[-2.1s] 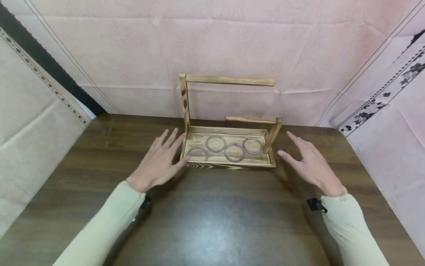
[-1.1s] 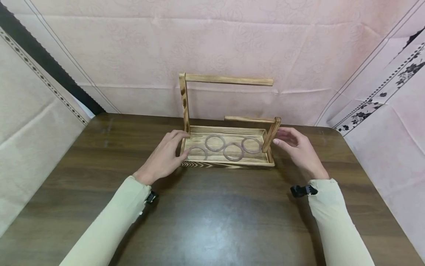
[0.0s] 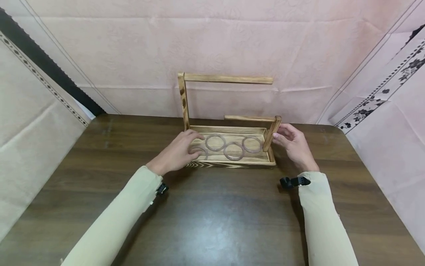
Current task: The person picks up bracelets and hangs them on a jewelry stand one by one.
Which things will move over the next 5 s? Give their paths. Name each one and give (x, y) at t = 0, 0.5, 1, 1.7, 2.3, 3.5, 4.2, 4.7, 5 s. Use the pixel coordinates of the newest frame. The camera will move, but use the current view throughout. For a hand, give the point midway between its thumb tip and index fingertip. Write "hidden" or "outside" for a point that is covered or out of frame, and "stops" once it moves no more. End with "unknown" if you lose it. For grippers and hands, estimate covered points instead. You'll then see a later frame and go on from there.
left hand: (202, 146) (208, 146) (216, 145) (223, 145) (231, 144) (246, 144) (254, 145) (260, 145) (261, 146)

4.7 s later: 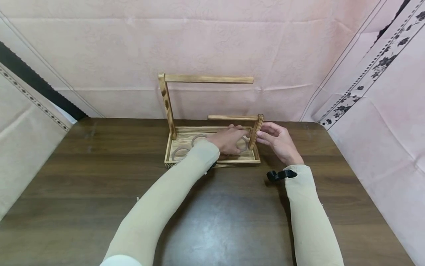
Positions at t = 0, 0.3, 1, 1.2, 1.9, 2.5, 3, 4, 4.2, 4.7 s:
left hand: (245, 144) (246, 145) (248, 144) (248, 146) (244, 148) (243, 149) (239, 147) (237, 145) stops

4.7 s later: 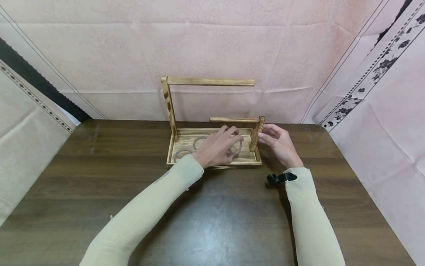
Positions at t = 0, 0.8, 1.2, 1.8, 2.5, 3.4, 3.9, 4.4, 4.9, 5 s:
translucent pale purple bangle: (233, 146) (229, 146) (225, 146) (220, 141) (216, 137) (212, 136) (209, 132) (213, 128) (217, 125) (218, 125)
left hand: (236, 147) (231, 149) (228, 148) (223, 143) (218, 139) (213, 137) (211, 133) (213, 129) (217, 127) (218, 127)

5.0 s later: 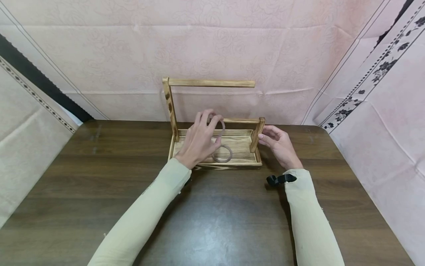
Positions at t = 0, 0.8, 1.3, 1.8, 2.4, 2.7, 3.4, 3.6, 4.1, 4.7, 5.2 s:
translucent pale purple bangle: (218, 126) (223, 125) (226, 125) (229, 126) (232, 127) (234, 127) (238, 127) (239, 127) (242, 126) (246, 127) (247, 127)
left hand: (219, 128) (223, 126) (226, 127) (229, 128) (233, 128) (234, 129) (239, 129) (239, 129) (244, 129) (248, 128) (249, 128)

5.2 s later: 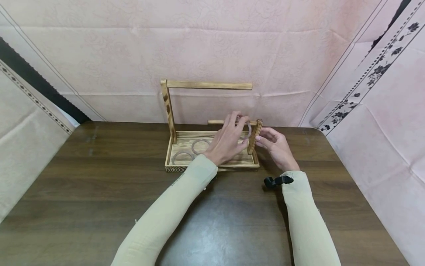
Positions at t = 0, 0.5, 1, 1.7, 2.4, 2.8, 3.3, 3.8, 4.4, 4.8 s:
left hand: (247, 130) (247, 130) (247, 130) (228, 130) (203, 126) (186, 119) (174, 114) (171, 115) (170, 119) (169, 119)

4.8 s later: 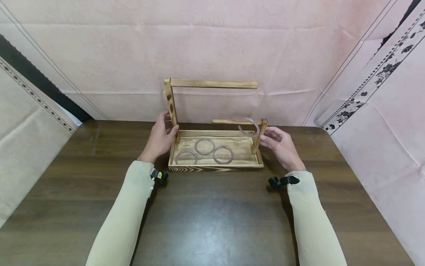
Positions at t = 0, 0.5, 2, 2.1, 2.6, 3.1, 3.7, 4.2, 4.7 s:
left hand: (173, 118) (173, 123) (217, 147) (218, 147) (223, 152) (230, 154) (231, 157) (229, 158) (228, 160)

